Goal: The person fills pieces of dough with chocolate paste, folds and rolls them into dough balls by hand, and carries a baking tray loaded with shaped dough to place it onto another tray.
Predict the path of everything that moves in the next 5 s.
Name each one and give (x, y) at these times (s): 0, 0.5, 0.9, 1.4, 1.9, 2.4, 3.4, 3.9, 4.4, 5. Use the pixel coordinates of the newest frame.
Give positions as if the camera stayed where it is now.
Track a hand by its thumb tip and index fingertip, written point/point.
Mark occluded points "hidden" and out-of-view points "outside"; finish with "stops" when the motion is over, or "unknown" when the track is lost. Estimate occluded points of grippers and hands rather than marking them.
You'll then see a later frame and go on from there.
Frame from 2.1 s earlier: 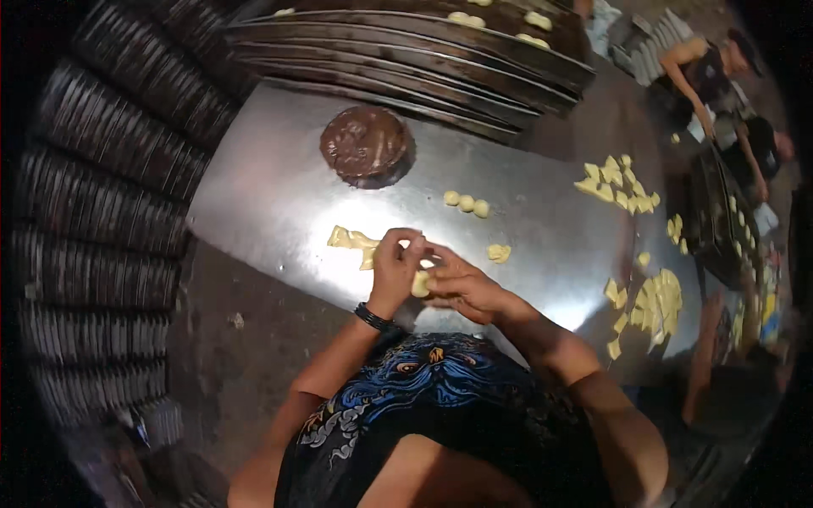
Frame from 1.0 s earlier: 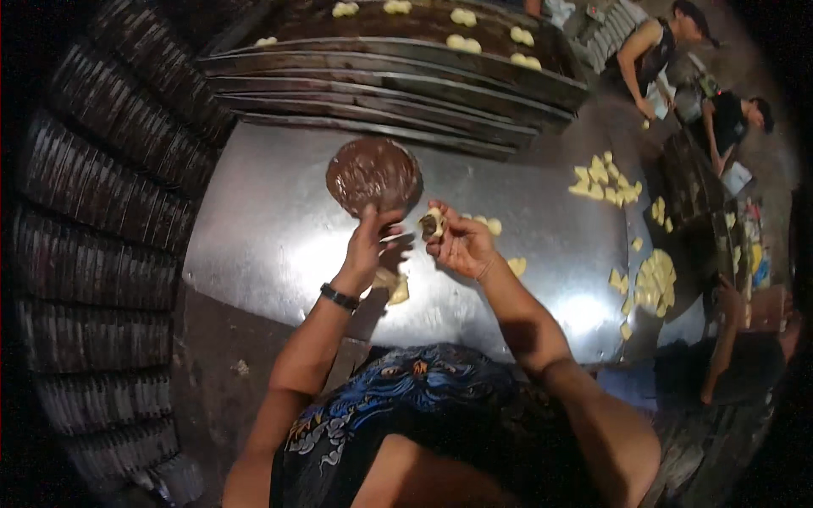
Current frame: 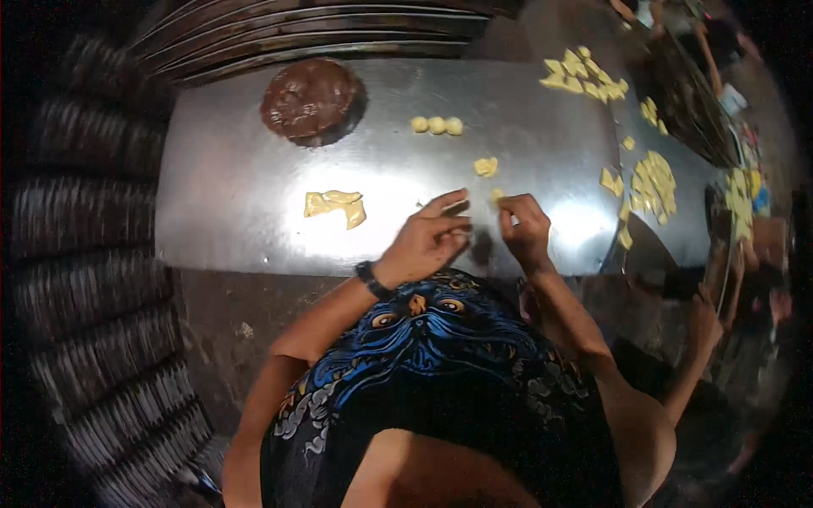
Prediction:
yellow dough piece: (498, 198) (489, 170) (482, 150) (473, 128) stops
yellow dough piece: (354, 215) (354, 215) (352, 212) (380, 225) (390, 193) (376, 205) (399, 167) (442, 183) (420, 180) hidden
left hand: (456, 231)/(462, 213) (328, 223)/(330, 218) (355, 223)/(340, 220) (377, 231)/(374, 221) (369, 162)/(375, 165) (329, 193)/(355, 176) (372, 158)/(391, 162) (408, 185)/(420, 177) (417, 194)/(424, 188) (301, 197)/(305, 191)
right hand: (501, 214)/(500, 204) (504, 206)/(504, 194) (505, 209)/(509, 200) (464, 108)/(468, 113) (397, 196)/(391, 175) (379, 192)/(357, 184) (414, 167)/(395, 146) (463, 180)/(449, 167) (436, 187)/(434, 180) (506, 210)/(507, 204)

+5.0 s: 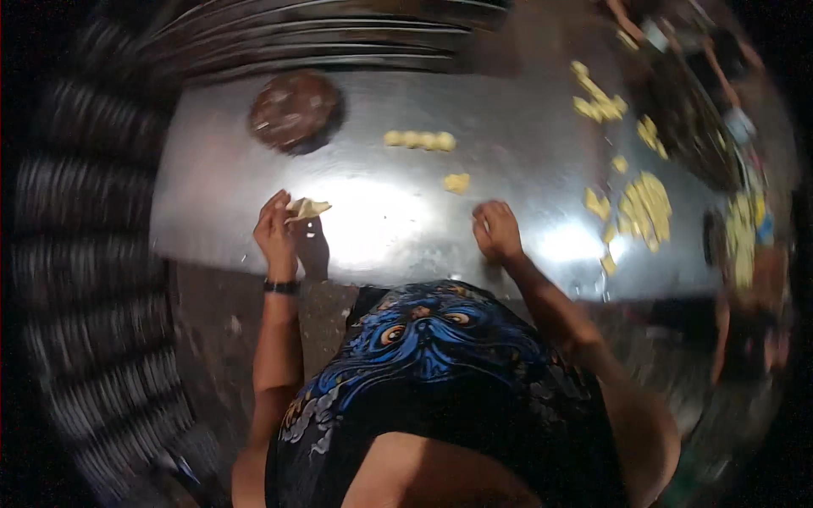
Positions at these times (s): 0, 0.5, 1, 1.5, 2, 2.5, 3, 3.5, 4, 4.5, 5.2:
yellow dough piece: (299, 210) (299, 207) (248, 243) (360, 207) (304, 149) (317, 133) (405, 187) (400, 201) (513, 231) (507, 196) (496, 150)
yellow dough piece: (318, 207) (318, 207) (318, 207) (318, 207) (318, 207) (318, 207) (318, 207) (318, 207) (318, 207) (318, 207) (343, 204)
left hand: (282, 201)/(288, 195) (304, 212)/(293, 204) (247, 244)/(247, 241) (345, 184)/(347, 199) (285, 186)/(302, 177) (251, 197)/(263, 192) (388, 183)/(400, 180) (389, 199)/(400, 192) (405, 219)/(413, 209) (289, 206)/(286, 201) (324, 238)/(329, 231)
right hand: (481, 228)/(483, 221) (494, 226)/(497, 219) (466, 123)/(473, 130) (361, 219)/(357, 198) (311, 155)/(303, 148) (324, 132)/(320, 125) (425, 188)/(410, 170) (410, 193)/(403, 182) (511, 249)/(511, 243) (503, 251)/(502, 242) (492, 133)/(495, 139)

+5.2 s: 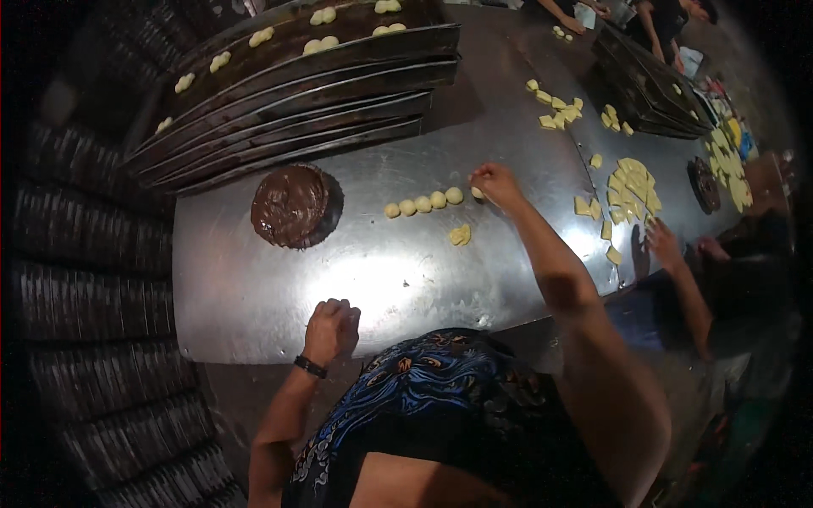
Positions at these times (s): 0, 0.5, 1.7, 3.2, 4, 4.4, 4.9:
yellow dough piece: (357, 284) (375, 279) (302, 235) (504, 265) hidden hidden (480, 191)
left hand: (347, 320)/(350, 312) (349, 259)/(360, 263) (276, 310)/(283, 304) (383, 261)/(397, 259) (374, 280)/(378, 278) (346, 285)/(350, 283) (315, 295)/(320, 292)
right hand: (469, 178)/(473, 182) (396, 275)/(388, 250) (308, 229)/(301, 225) (511, 285)/(509, 278) (495, 270)/(489, 264) (508, 251)/(508, 244) (469, 177)/(472, 183)

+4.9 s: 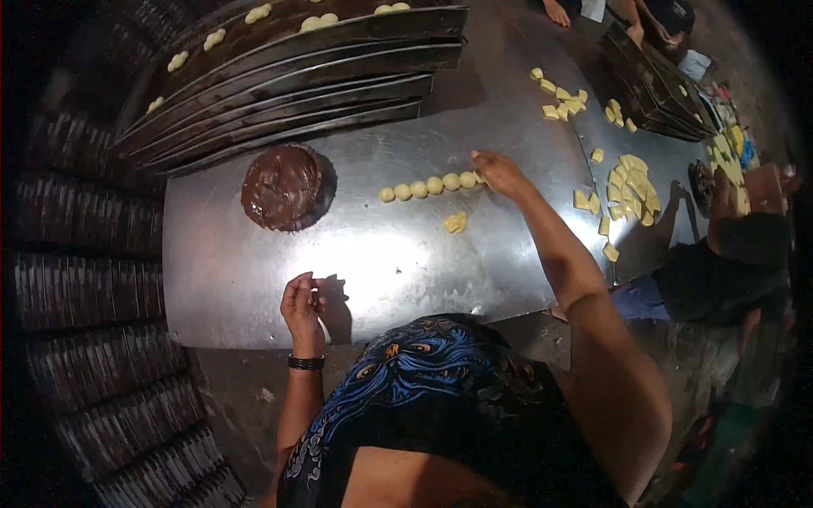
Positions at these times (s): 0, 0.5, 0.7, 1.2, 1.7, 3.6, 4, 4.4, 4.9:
yellow dough piece: (455, 222) (457, 230) (414, 256) (312, 237) (292, 216) (366, 248) (359, 251) hidden hidden
left hand: (307, 278)/(313, 275) (386, 262)/(384, 254) (390, 243)/(382, 236) (315, 259)/(329, 253) (264, 274)/(272, 267) (329, 246)/(353, 237) (315, 243)/(358, 239) (292, 273)/(313, 272) (279, 269)/(295, 268)
right hand: (470, 162)/(473, 169) (454, 233)/(450, 224) (414, 254)/(412, 241) (329, 237)/(315, 224) (311, 213)/(303, 207) (380, 244)/(375, 236) (382, 246)/(376, 239) (405, 257)/(404, 248) (421, 242)/(420, 239)

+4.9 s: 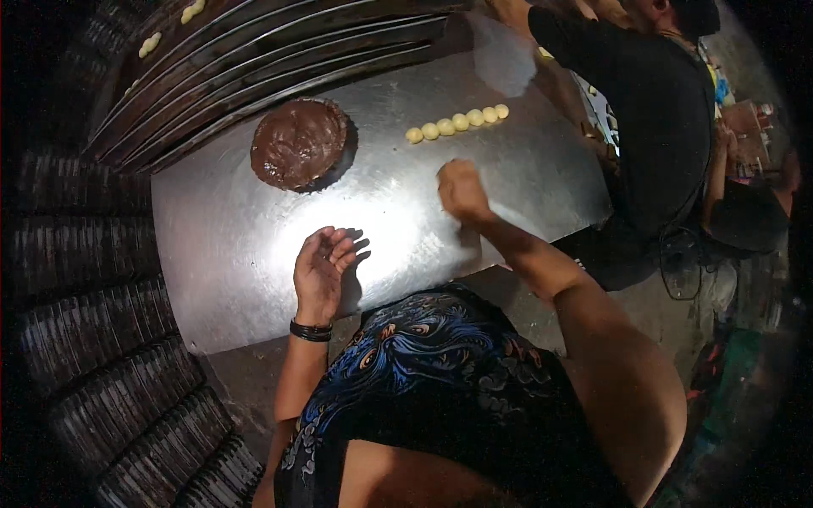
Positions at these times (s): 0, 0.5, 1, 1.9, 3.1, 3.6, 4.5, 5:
yellow dough ball: (414, 135) (414, 135) (414, 135) (414, 135) (414, 135) (411, 140) (410, 125) (189, 58)
yellow dough ball: (431, 131) (431, 131) (431, 131) (431, 131) (431, 131) (421, 138) (419, 119) (203, 51)
yellow dough ball: (446, 127) (446, 127) (446, 127) (446, 127) (450, 111) (405, 130) (271, 68) (178, 42)
yellow dough piece: (489, 114) (489, 114) (489, 114) (485, 119) (505, 135) (505, 135) (505, 135) hidden
yellow dough piece: (502, 112) (502, 112) (502, 112) (477, 105) hidden hidden (501, 118) hidden
yellow dough piece: hidden hidden (505, 117) (463, 111) hidden hidden (487, 117) hidden
left hand: (314, 235)/(331, 231) (358, 227)/(354, 221) (375, 201)/(373, 199) (384, 204)/(377, 200) (394, 206)/(389, 203) (390, 206)/(381, 203) (377, 215)/(373, 210) (291, 279)/(282, 275)
right hand: (450, 186)/(448, 183) (466, 195)/(461, 186) (501, 124)/(496, 113) (478, 132)/(454, 108) (450, 126)/(441, 109) (421, 158)/(394, 120) (403, 135)/(427, 112) (178, 51)/(194, 39)

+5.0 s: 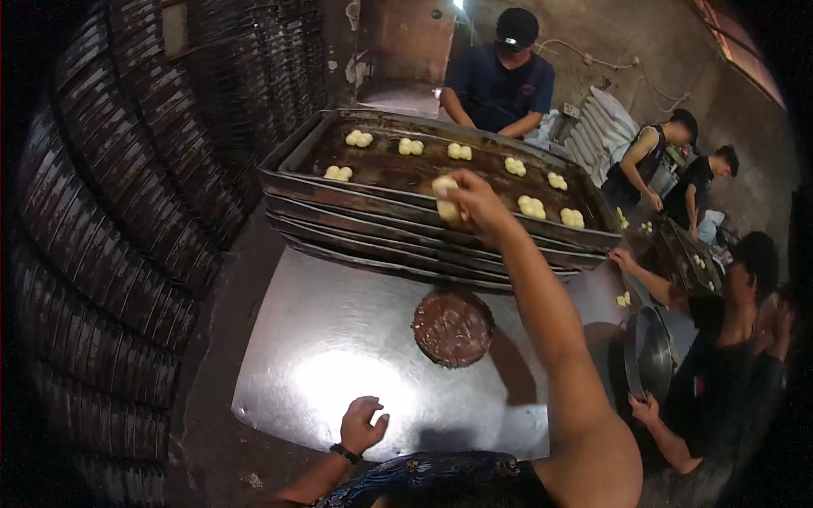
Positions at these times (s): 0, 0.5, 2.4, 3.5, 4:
yellow dough ball: (446, 210) (395, 180) (117, 456) hidden hidden
yellow dough ball: (457, 215) (408, 184) (127, 474) hidden hidden
yellow dough ball: (442, 187) (398, 172) (105, 430) hidden hidden
yellow dough piece: (543, 354) (543, 354) (160, 488) hidden hidden
yellow dough piece: hidden hidden (579, 332) (538, 201) hidden
metal baking tray with dough clusters: (445, 171) (445, 171) (219, 243) (169, 390) (207, 494)
left hand: (386, 414)/(380, 407) (386, 411)/(380, 405) (207, 489)/(200, 455) outside outside
right hand: (441, 196)/(445, 191) (453, 154)/(459, 152) (569, 334)/(581, 314) (537, 177)/(540, 184) (461, 144)/(443, 143)

